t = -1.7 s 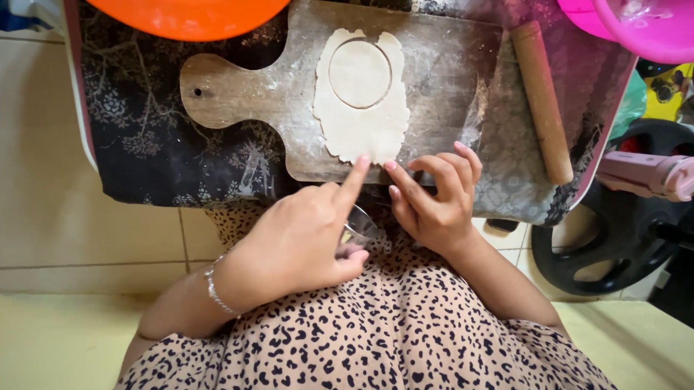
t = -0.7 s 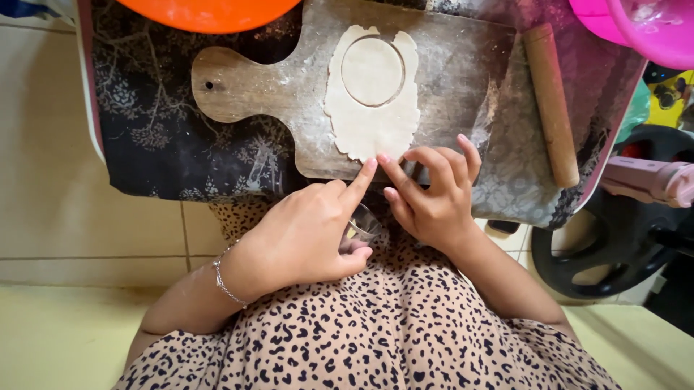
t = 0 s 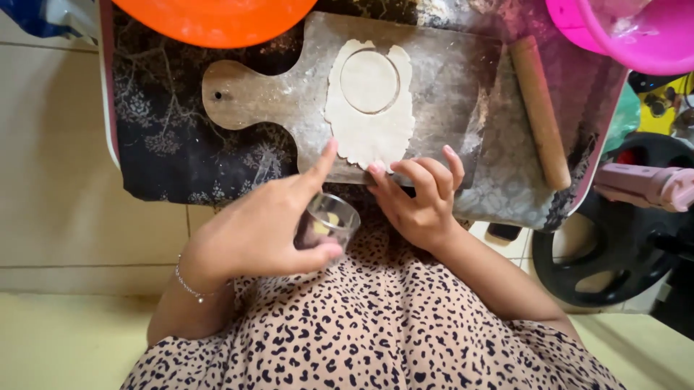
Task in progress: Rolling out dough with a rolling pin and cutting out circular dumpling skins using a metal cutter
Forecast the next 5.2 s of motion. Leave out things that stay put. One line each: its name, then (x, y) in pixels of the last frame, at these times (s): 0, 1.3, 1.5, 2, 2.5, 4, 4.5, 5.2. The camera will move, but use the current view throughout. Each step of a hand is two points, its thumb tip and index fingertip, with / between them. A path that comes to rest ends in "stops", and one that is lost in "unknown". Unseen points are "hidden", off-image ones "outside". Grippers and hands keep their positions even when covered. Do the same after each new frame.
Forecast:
round metal cutter: (329, 222) (391, 150) (390, 149) (389, 151) (389, 150) (383, 137) (374, 136) (469, 88)
left hand: (328, 247)/(327, 140) (381, 178)/(378, 111) (369, 165)/(379, 111) (366, 169)/(379, 115) (364, 170)/(384, 118) (285, 114)/(281, 80) (281, 111)/(278, 83) (380, 144)/(381, 104)
right hand: (371, 175)/(372, 167) (408, 172)/(421, 136) (408, 170)/(420, 136) (409, 171)/(419, 135) (392, 181)/(413, 129) (359, 157)/(347, 137) (349, 144)/(343, 126) (455, 78)/(475, 48)

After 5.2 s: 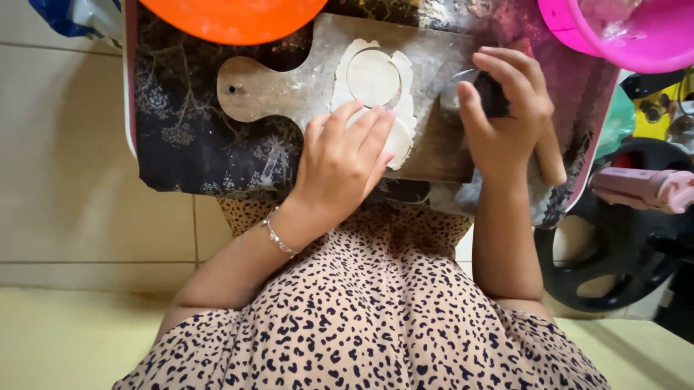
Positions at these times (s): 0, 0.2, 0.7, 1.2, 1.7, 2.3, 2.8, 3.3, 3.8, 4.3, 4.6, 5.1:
round metal cutter: (473, 95) (486, 91) (494, 83) (496, 82) (491, 81) (479, 85) (477, 83) (472, 85) (476, 81) (478, 83) (485, 74) (492, 77)
round dumpling skin: (397, 141) (397, 141) (397, 141) (403, 133) (382, 128) outside outside outside outside stops
round dumpling skin: (373, 77) (373, 77) (373, 77) (373, 77) (373, 77) (373, 77) (373, 77) (373, 77) (373, 77) (373, 77) (373, 77) (389, 71)
left hand: (389, 148)/(390, 110) (393, 144)/(400, 100) (390, 141)/(397, 104) (407, 125)/(402, 118) (384, 129)/(389, 121) outside outside outside outside (388, 74)/(393, 26) (387, 89)/(393, 37) (382, 94)/(396, 40)
right hand: (459, 86)/(477, 58) (473, 83)/(489, 51) (522, 74)/(519, 43) (530, 70)/(523, 46) (533, 70)/(523, 48) (521, 70)/(513, 56) (512, 70)/(504, 56) (508, 72)/(498, 57) (515, 65)/(503, 51) (519, 68)/(511, 53) (533, 60)/(524, 42) (535, 67)/(531, 46)

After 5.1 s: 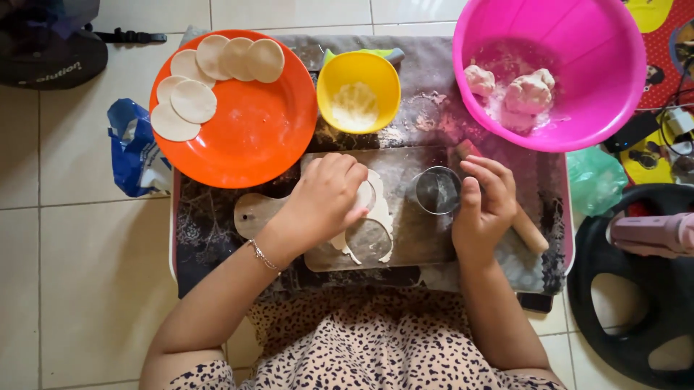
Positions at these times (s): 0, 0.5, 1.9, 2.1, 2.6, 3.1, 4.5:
round metal cutter: (437, 190) (436, 189) (436, 190) (436, 190) (435, 189) (434, 189) (424, 113)
round dumpling skin: (363, 196) (360, 196) (339, 175) (337, 175) (331, 176) (336, 180) (305, 130)
left hand: (364, 212)/(363, 175) (359, 207)/(362, 174) (344, 184)/(344, 140) (342, 185)/(342, 139) (326, 165)/(329, 156) (338, 168)/(331, 165) (291, 128)/(293, 119)
right hand: (466, 178)/(461, 163) (465, 179)/(460, 164) (463, 179)/(456, 164) (463, 178)/(458, 164) (463, 178)/(457, 165) (462, 178)/(455, 165) (412, 137)/(434, 88)

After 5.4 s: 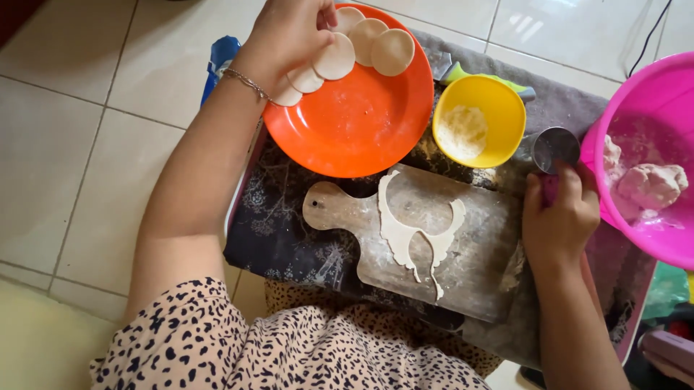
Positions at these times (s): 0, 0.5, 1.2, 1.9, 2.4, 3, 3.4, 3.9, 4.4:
rolled dough sheet: (410, 232) (410, 232) (437, 258) (485, 255) (536, 296) stops
small dough lump: (611, 155) (611, 155) (619, 166) (644, 173) (551, 208) (511, 230) (498, 239) (498, 241) (588, 241)
left hand: (324, 39)/(328, 29) (327, 27)/(323, 16) (435, 296)/(435, 241) (474, 232)/(486, 210) (550, 262)/(564, 181) (515, 253)/(517, 210) (514, 256)/(501, 235) (513, 260)/(510, 250) (508, 239)/(499, 241)
right hand: (538, 182)/(561, 161) (546, 195)/(575, 176) (606, 174)/(612, 144) (643, 179)/(651, 156) (581, 194)/(554, 193) (519, 254)/(517, 199) (511, 220)/(515, 233) (521, 215)/(521, 248) (642, 225)/(579, 232)

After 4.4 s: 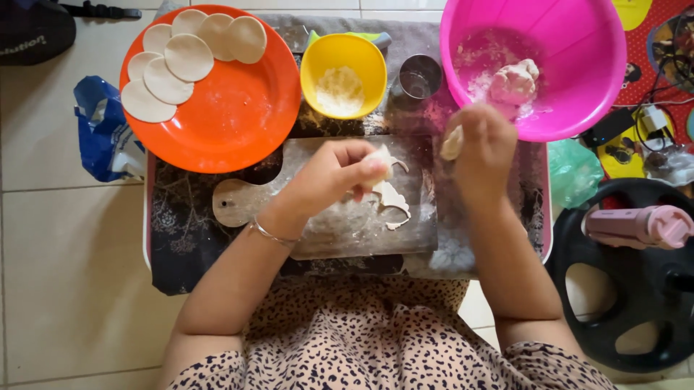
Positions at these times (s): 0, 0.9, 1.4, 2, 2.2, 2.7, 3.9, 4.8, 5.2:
rolled dough sheet: (389, 196) (393, 192) (397, 151) (415, 132) (411, 133) (363, 158) (334, 174) stops
small dough lump: (452, 142) (475, 90) stops
left hand: (383, 166)/(383, 171) (406, 207)/(375, 162) (381, 163)/(390, 151) (382, 145)/(382, 147) (375, 138)/(378, 126) (355, 128)/(371, 132) (339, 138)/(349, 125) (336, 118)/(369, 115) (343, 126)/(360, 139)
right hand: (472, 110)/(444, 138) (502, 84)/(518, 56) (415, 121)/(396, 109) (429, 105)/(411, 111) (417, 116)/(416, 107) (388, 165)/(387, 104) (410, 165)/(412, 159) (348, 177)/(356, 152) (337, 183)/(340, 119)

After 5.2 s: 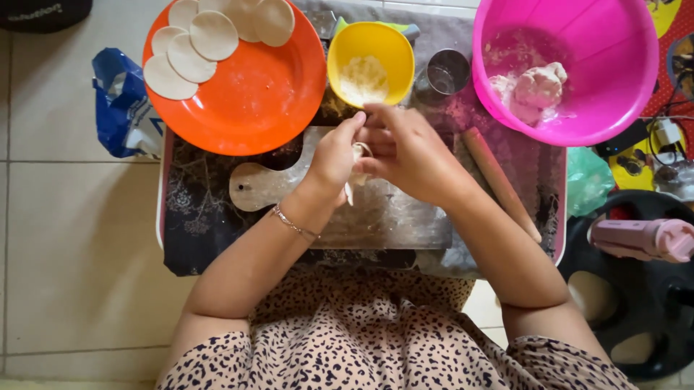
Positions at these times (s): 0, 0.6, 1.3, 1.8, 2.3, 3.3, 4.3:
rolled dough sheet: (357, 165) (358, 173) (336, 170) (342, 145) (345, 144) (363, 162) (371, 162)
left hand: (364, 115)/(380, 130) (380, 105)/(391, 133) (309, 80)/(318, 129) (339, 102)/(351, 97) (343, 107)/(359, 94) (376, 126)/(406, 107) (355, 102)/(403, 105)
right hand: (356, 173)/(364, 108) (371, 163)/(364, 126) (396, 122)/(395, 115) (386, 138)/(392, 134) (392, 118)/(404, 112) (370, 153)/(377, 152) (365, 156)/(368, 147)

